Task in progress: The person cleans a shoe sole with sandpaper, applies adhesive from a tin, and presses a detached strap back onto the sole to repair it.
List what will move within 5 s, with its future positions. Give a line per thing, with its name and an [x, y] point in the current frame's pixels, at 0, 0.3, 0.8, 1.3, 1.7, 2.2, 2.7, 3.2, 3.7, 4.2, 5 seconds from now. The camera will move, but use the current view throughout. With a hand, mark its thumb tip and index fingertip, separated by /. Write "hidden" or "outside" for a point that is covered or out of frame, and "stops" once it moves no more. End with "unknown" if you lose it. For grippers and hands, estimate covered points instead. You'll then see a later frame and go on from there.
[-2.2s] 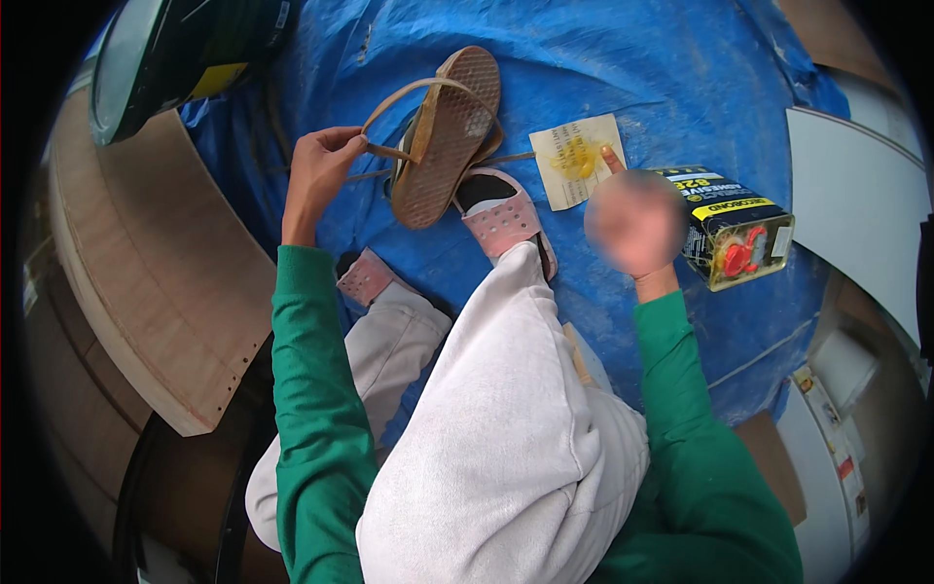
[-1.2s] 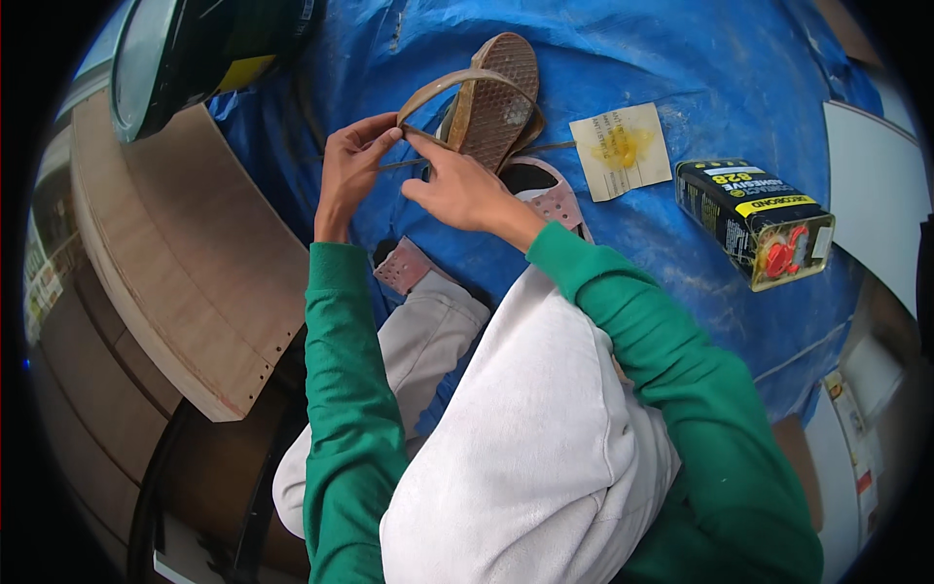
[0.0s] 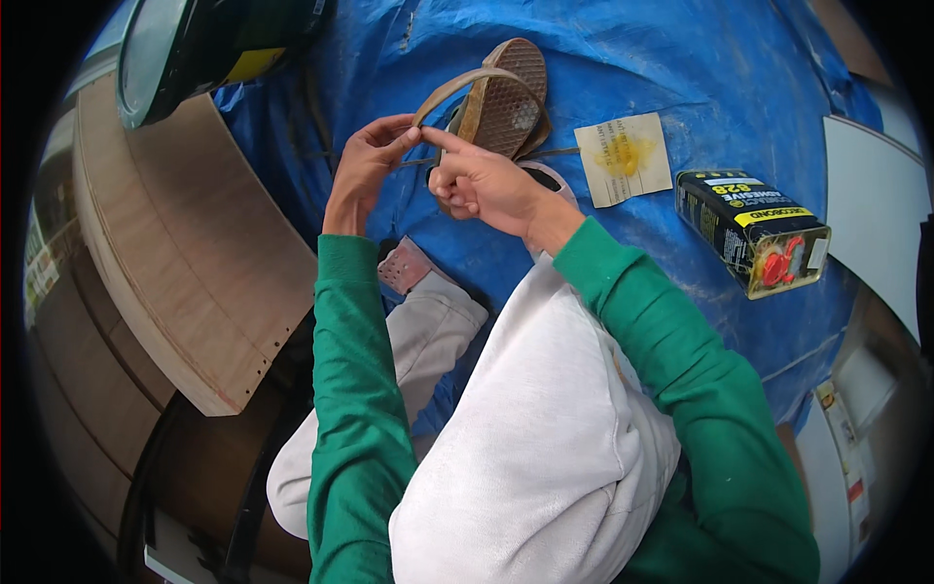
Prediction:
green sneaker with brown sole and loose strip: [499, 111] [503, 104] [502, 87] [494, 123] [489, 125] [492, 129] [491, 130] [490, 128] [497, 119] [497, 117] [499, 95]
left hand: [417, 127]/[416, 120] [427, 127]/[422, 118] [441, 117]/[433, 108] [432, 113]/[428, 104] [422, 116]/[416, 107] [424, 117]/[419, 107] [423, 116]/[419, 109] [418, 118]/[415, 108] [419, 119]/[416, 109] [421, 121]/[418, 109] [444, 119]/[437, 107]
right hand: [438, 175]/[418, 136] [447, 141]/[421, 123] [462, 98]/[457, 116] [452, 184]/[461, 138] [466, 206]/[465, 160] [613, 200]/[628, 155] [653, 187]/[630, 153] [626, 182]/[608, 143] [464, 185]/[443, 129] [455, 192]/[448, 130] [484, 120]/[458, 96]

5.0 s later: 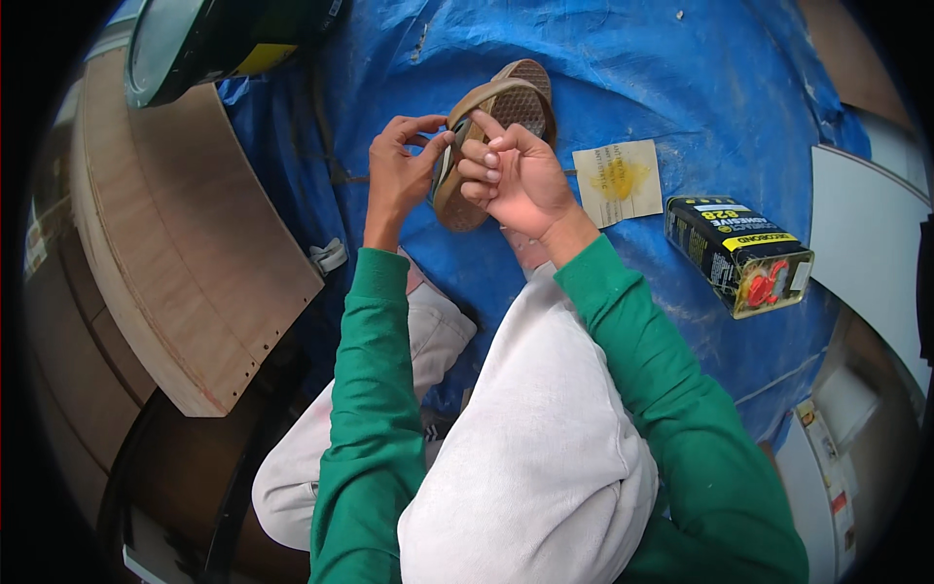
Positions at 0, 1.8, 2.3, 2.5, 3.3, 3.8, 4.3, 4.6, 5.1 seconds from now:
green sneaker with brown sole and loose strip: [505, 114] [482, 144] [497, 145] [503, 143] [499, 145] [513, 141] stops
left hand: [450, 133]/[444, 121] [461, 137]/[450, 122] [484, 108]/[472, 104] [493, 96]/[481, 86] [502, 99]/[489, 76] [521, 79]/[517, 61] [512, 80]/[516, 59] [511, 88]/[518, 62] [513, 109]/[522, 80]
right hand: [493, 138]/[468, 112] [539, 106]/[531, 106] [584, 153]/[564, 97] [591, 127]/[556, 81] [613, 168]/[601, 131] [603, 215]/[620, 177] [616, 217]/[626, 174] [598, 213]/[607, 170] [607, 188]/[575, 151]

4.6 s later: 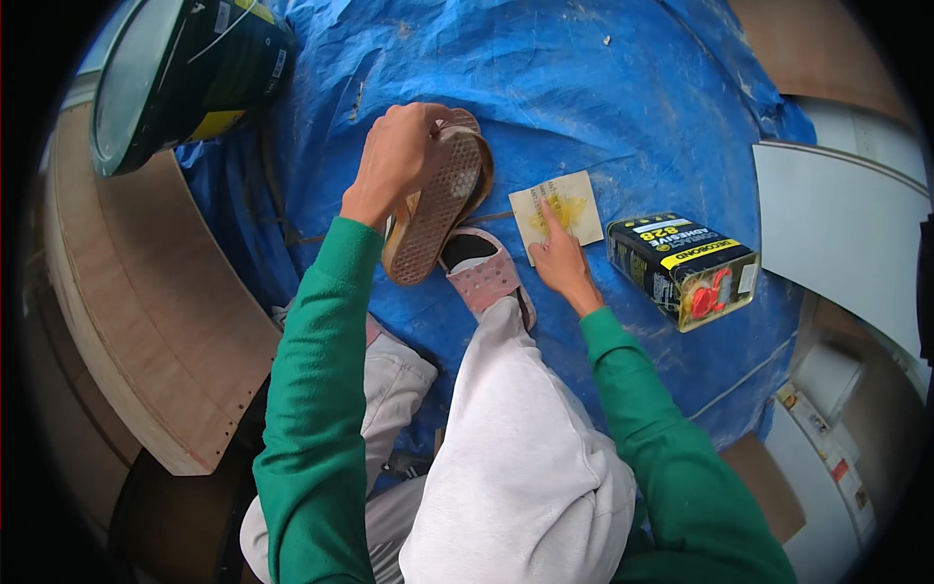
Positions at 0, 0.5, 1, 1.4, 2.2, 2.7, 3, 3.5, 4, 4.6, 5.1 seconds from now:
green sneaker with brown sole and loose strip: [439, 197] [444, 202] [434, 208] [436, 196] [434, 213] [431, 212] [431, 210] [426, 217] [427, 217] [426, 215] [434, 215]
left hand: [441, 143]/[447, 115] [442, 166]/[449, 136] [430, 178]/[434, 143] [431, 179]/[432, 142] [458, 146]/[462, 113] [454, 137]/[458, 115] [453, 141]/[457, 114] [447, 150]/[447, 123] [448, 151]/[448, 126] [445, 153]/[447, 128] [455, 139]/[460, 118]
right hand: [540, 249]/[545, 205] [540, 228]/[508, 196] [491, 201]/[456, 163] [485, 204]/[457, 165] [511, 182]/[477, 140] [558, 205]/[522, 167] [559, 243]/[568, 190] [552, 245]/[560, 210] [563, 247]/[560, 212] [567, 240]/[552, 207] [530, 178]/[490, 137]

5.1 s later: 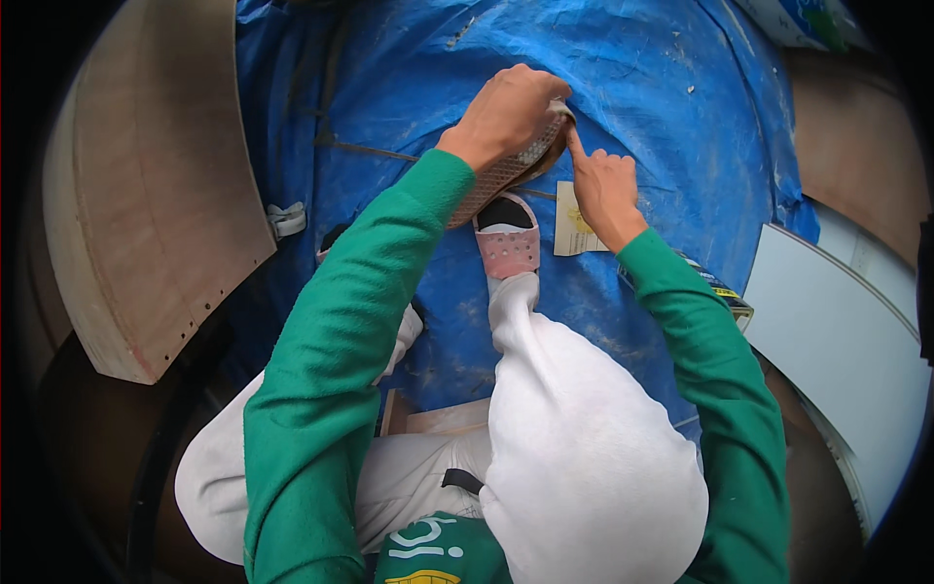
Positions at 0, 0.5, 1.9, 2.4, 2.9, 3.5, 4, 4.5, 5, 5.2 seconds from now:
green sneaker with brown sole and loose strip: [518, 166] [507, 168] [445, 183] [524, 145] [518, 143] [547, 153] [547, 153] [547, 153] [547, 153] [515, 147]
glue-stained piece of sandpaper: [574, 223] [574, 223] [574, 223] [574, 223] [574, 223] [574, 223] [580, 210] [582, 220] [607, 222] [601, 215]
left hand: [555, 108]/[566, 92] [549, 110]/[560, 93] [527, 93]/[523, 93] [549, 94]/[553, 74] [543, 80]/[542, 58] outside [542, 162]/[523, 171] [570, 171]/[552, 170] [534, 149]/[465, 97] [492, 172]/[422, 109]
right hand: [585, 172]/[569, 121] [564, 203]/[551, 155] [576, 143]/[567, 128] [573, 182]/[575, 127] [587, 184]/[589, 134] [610, 214]/[635, 179] [594, 231]/[627, 208] [599, 233]/[631, 213] [612, 233]/[651, 212] [610, 230]/[649, 215]

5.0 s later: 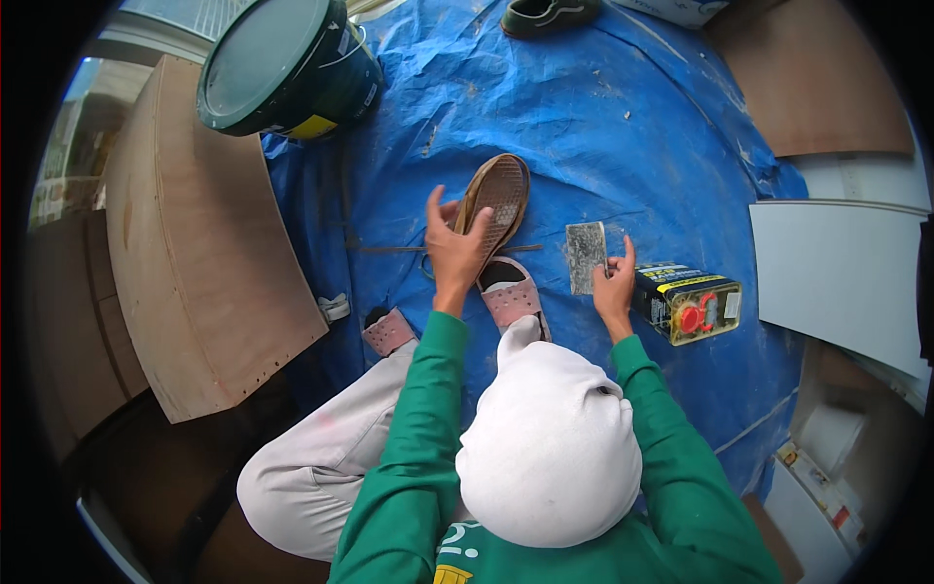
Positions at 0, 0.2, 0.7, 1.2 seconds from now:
green sneaker with brown sole and loose strip: [493, 207] [476, 219] [486, 200] [450, 19]
glue-stained piece of sandpaper: [585, 257] [579, 252] [589, 205] [619, 100]
left hand: [493, 216]/[436, 191] [476, 243]/[413, 207] [478, 244]/[435, 193] [470, 68]/[438, 8]
right hand: [594, 266]/[624, 236] [590, 263]/[622, 239] [598, 207]/[631, 198] [613, 89]/[643, 80]

